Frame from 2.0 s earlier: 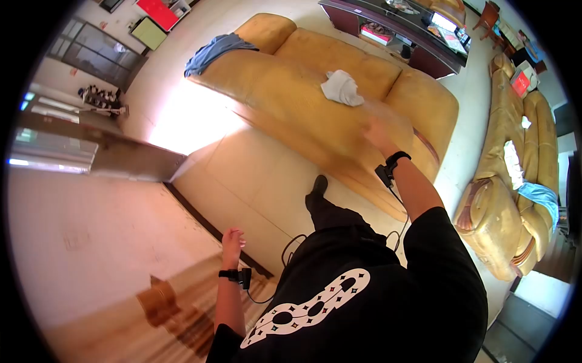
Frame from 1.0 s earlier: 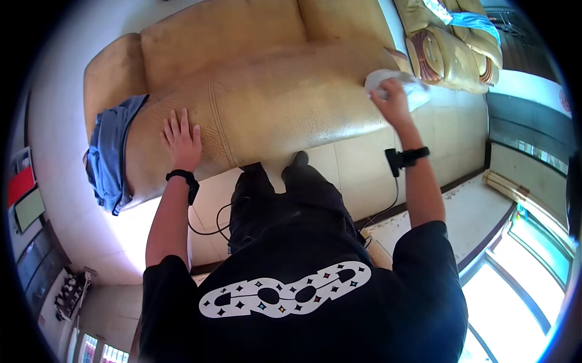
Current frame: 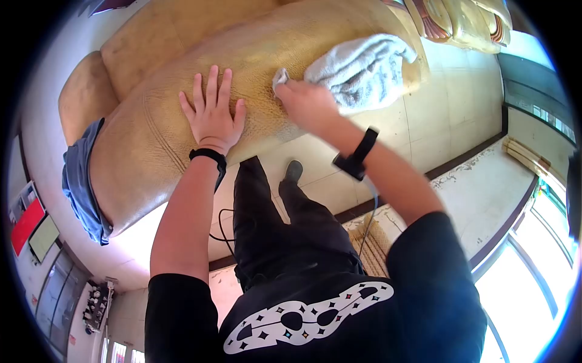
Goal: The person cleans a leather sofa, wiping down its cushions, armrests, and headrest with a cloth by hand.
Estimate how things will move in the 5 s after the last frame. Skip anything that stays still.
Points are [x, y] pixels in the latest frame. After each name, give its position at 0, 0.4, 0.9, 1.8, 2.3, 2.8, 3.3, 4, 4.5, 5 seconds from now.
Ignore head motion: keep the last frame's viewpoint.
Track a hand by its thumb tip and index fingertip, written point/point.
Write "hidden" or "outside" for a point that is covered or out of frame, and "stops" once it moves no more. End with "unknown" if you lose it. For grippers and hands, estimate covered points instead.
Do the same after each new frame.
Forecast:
light grey cleaning cloth: [359, 73] [353, 70] [381, 46] [361, 45] [386, 30] [372, 57] [366, 55] [344, 62] [310, 84] [387, 50]
right hand: [291, 91]/[289, 85] [282, 99]/[276, 91] [328, 26]/[337, 23] [287, 40]/[290, 36] [341, 15]/[347, 11] [296, 94]/[294, 92] [349, 46]/[378, 33] [334, 62]/[350, 49] [290, 85]/[310, 55] [390, 40]/[406, 38]

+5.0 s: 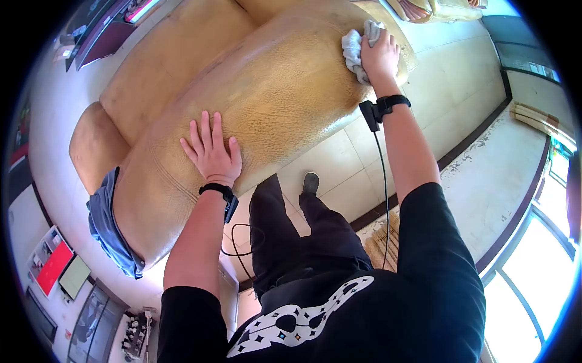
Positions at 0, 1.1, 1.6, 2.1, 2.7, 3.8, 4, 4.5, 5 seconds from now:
light grey cleaning cloth: [360, 53] [342, 92] [352, 83] [343, 85] [374, 89] [390, 49] [392, 43] [402, 10] [383, 13]
left hand: [231, 138]/[216, 114] [232, 134]/[217, 110] [235, 137]/[219, 113] [237, 136]/[220, 113] [237, 137]/[220, 112] [238, 135]/[220, 111] [237, 134]/[219, 111] [255, 116]/[234, 92] [363, 31]/[341, 18]
right hand: [362, 41]/[377, 34] [324, 96]/[339, 84] [342, 87]/[350, 80] [337, 91]/[348, 81] [372, 50]/[372, 60] [388, 44]/[398, 41] [389, 37]/[397, 34] [399, 7]/[403, 5] [387, 32]/[373, 16]

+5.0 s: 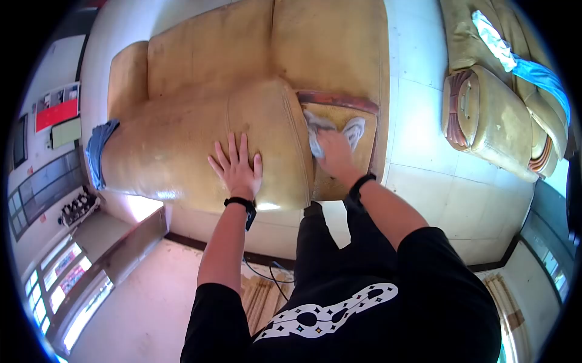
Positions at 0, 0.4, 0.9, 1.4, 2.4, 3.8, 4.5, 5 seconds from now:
light grey cleaning cloth: [335, 132] [338, 156] [331, 122] [338, 120] [359, 145] [348, 157] [352, 153] [352, 149]
right hand: [320, 155]/[315, 132] [331, 165]/[319, 157] [320, 129]/[313, 115] [317, 132]/[318, 106] [361, 130]/[367, 123] [334, 135]/[335, 129] [350, 123]/[353, 121] [347, 125]/[354, 120]

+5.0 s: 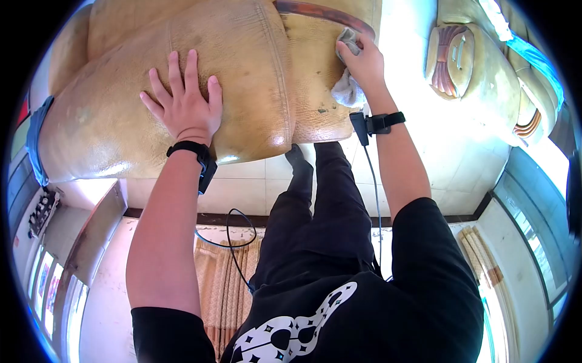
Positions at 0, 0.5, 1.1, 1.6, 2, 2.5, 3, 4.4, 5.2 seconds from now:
light grey cleaning cloth: [348, 74] [360, 74] [364, 68] [362, 70] [372, 56] [373, 63] [362, 74] [366, 69] [369, 73]
right hand: [344, 43]/[352, 39] [307, 79]/[305, 73] [393, 27]/[393, 33] [313, 77]/[314, 73] [326, 53]/[329, 54] [319, 66]/[323, 67] [314, 71]/[314, 66] [368, 57]/[368, 62] [329, 64]/[328, 61]

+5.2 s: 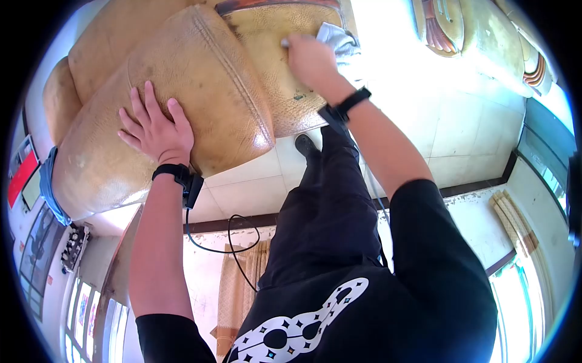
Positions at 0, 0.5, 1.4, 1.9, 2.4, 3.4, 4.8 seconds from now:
light grey cleaning cloth: [336, 44] [339, 60] [337, 66] [321, 44] [339, 53] [335, 58] [331, 54]
right hand: [290, 47]/[290, 45] [294, 82]/[293, 78] [294, 100]/[294, 96] [310, 32]/[315, 29] [292, 55]/[294, 51] [284, 57]/[286, 53] [282, 58]/[286, 55]

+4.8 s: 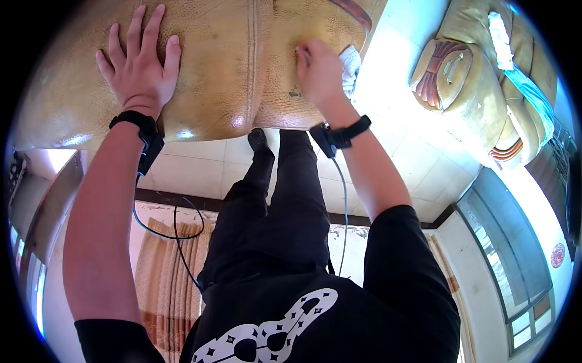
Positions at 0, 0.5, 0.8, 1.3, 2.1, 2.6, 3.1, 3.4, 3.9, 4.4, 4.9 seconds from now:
light grey cleaning cloth: [348, 70] [352, 71] [352, 80] [351, 85] [348, 71] [344, 66] [341, 77] [338, 72] [333, 73] [321, 75] [300, 83]
left hand: [171, 41]/[156, 9] [175, 36]/[166, 4] [177, 37]/[167, 4] [178, 36]/[168, 4] [175, 38]/[164, 5] [172, 40]/[152, 13] [176, 34]/[163, 2] [275, 133]/[271, 119] [303, 115]/[302, 100] [324, 104]/[311, 100] [315, 110]/[310, 107]
right hand: [302, 51]/[306, 50] [311, 54]/[314, 53] [299, 68]/[301, 67] [293, 63]/[292, 60] [283, 59]/[280, 53] [287, 57]/[283, 50] [274, 78]/[273, 75] [273, 82]/[269, 78] [274, 91]/[270, 89] [273, 84]/[271, 82] [277, 66]/[282, 63]

